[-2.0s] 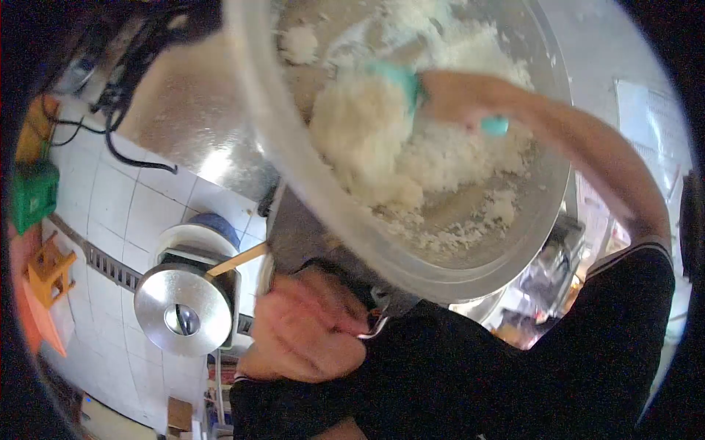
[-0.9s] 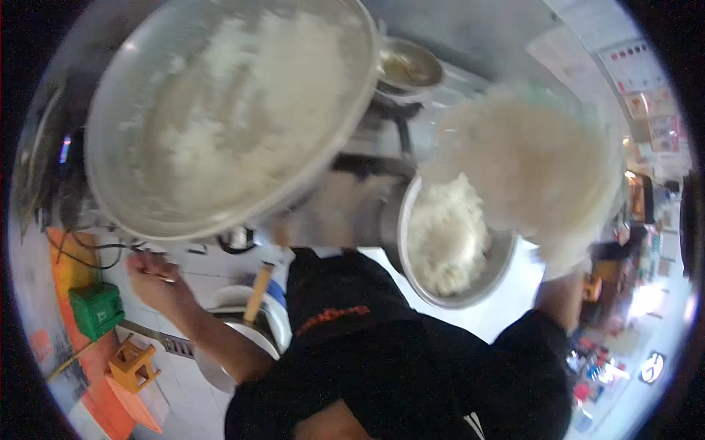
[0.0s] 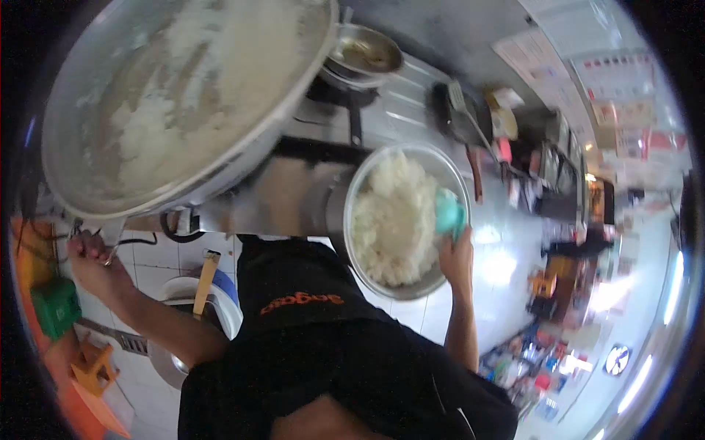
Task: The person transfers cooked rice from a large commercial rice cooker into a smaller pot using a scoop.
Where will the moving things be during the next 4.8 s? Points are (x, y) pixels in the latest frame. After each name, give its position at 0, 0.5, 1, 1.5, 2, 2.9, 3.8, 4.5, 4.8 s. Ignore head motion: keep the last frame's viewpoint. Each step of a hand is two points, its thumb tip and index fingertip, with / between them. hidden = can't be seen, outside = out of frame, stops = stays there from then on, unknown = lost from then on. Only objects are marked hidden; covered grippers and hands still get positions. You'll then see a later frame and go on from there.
teal plastic scoop: (449, 216) (217, 11) (131, 97) (168, 141) (188, 38) (521, 235) (401, 302) (438, 304) (492, 242)
left hand: (71, 237)/(81, 247) (72, 240)/(89, 245) (85, 236)/(104, 247) (81, 236)/(101, 243) (70, 240)/(87, 245) (89, 236)/(97, 221) (348, 218)/(329, 149) (359, 187)/(348, 165) (346, 230)/(340, 218)
right hand: (451, 236)/(464, 225) (230, 18)/(243, 15) (145, 78)/(135, 72) (184, 128)/(182, 128) (207, 48)/(211, 42) (513, 252)/(517, 245) (399, 297)/(394, 298) (437, 305)/(430, 301) (492, 266)/(506, 246)

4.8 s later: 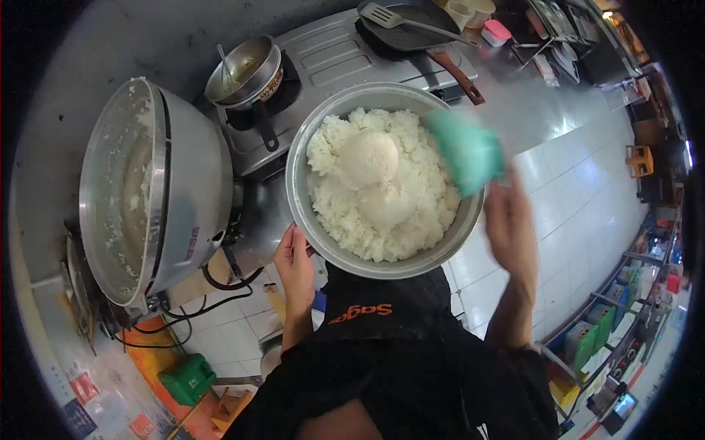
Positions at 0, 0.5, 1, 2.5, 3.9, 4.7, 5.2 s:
teal plastic scoop: (469, 152) (402, 111) (389, 211) (351, 216) (461, 121) (146, 128) (157, 134)
left hand: (300, 230)/(301, 219) (301, 227)/(301, 217) (301, 227)/(306, 219) (300, 226)/(303, 217) (216, 285)/(218, 276) (137, 321)/(146, 322) (137, 324)/(143, 321)
right hand: (488, 188)/(502, 144) (421, 134)/(425, 105) (429, 224)/(405, 184) (388, 234)/(349, 206) (459, 149)/(451, 150) (143, 115)/(131, 111) (146, 121)/(150, 116)

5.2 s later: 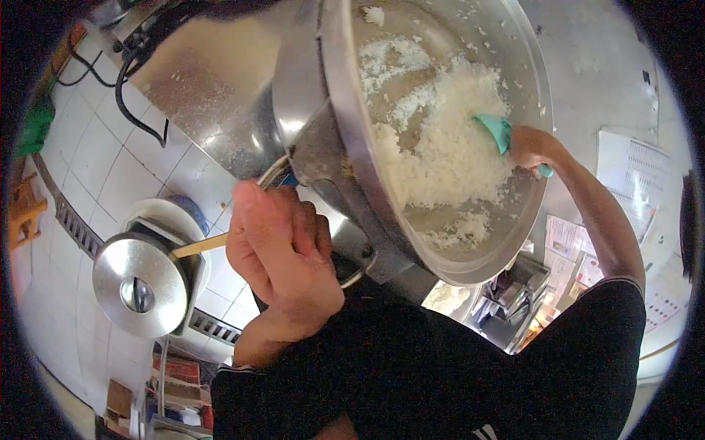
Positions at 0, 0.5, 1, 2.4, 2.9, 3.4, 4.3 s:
teal plastic scoop: (498, 135) (528, 166) (531, 166) (451, 183) (548, 199) (482, 324) (476, 347)
left hand: (228, 193)/(281, 229) (266, 192)/(306, 221) (262, 198)/(298, 215) (246, 177)/(284, 214) (245, 178)/(288, 232) (290, 223)/(317, 253) (277, 197)/(316, 231)
right hand: (526, 155)/(527, 158) (504, 153)/(510, 160) (503, 153)/(509, 156) (474, 204)/(460, 196) (541, 222)/(546, 221) (471, 325)/(489, 318) (460, 357)/(474, 359)

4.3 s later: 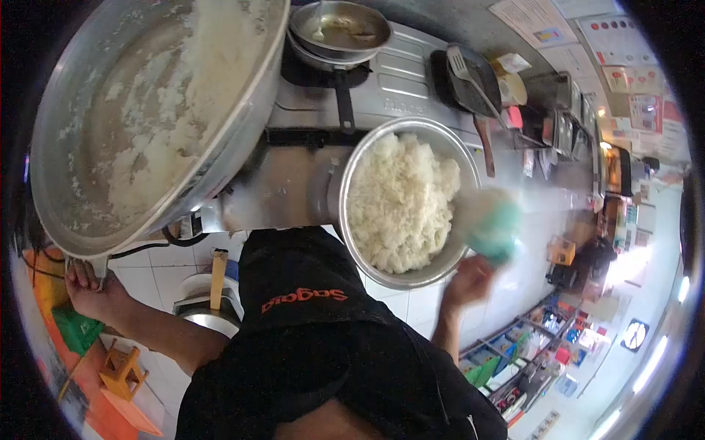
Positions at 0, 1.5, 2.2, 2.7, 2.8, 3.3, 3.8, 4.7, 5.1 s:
teal plastic scoop: (493, 231) (182, 40) (225, 24) (183, 70) (183, 76) (164, 140) (156, 39) (527, 233) (443, 204)
left hand: (68, 272)/(73, 275) (68, 269)/(82, 278) (64, 268)/(78, 273) (62, 268)/(77, 271) (62, 268)/(77, 271) (70, 272)/(80, 277) (65, 270)/(79, 276) (87, 271)/(96, 249) (142, 299)/(133, 285)
right hand: (475, 259)/(503, 250) (195, 23)/(188, 15) (218, 51)/(225, 41) (189, 106)/(199, 102) (193, 117)/(198, 116) (170, 138)/(177, 143) (183, 55)/(192, 47) (512, 248)/(511, 242) (453, 237)/(460, 224)

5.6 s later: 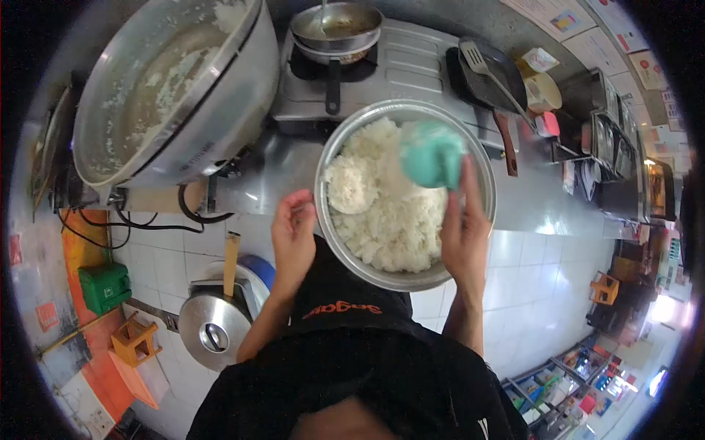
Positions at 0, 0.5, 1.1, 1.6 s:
teal plastic scoop: (435, 157) (414, 170) (424, 187) (384, 171)
left hand: (311, 207)/(307, 193) (317, 216)/(318, 203) stops
right hand: (452, 203)/(464, 165) (439, 190)/(442, 157) (445, 214)/(449, 175) (388, 206)/(394, 167)

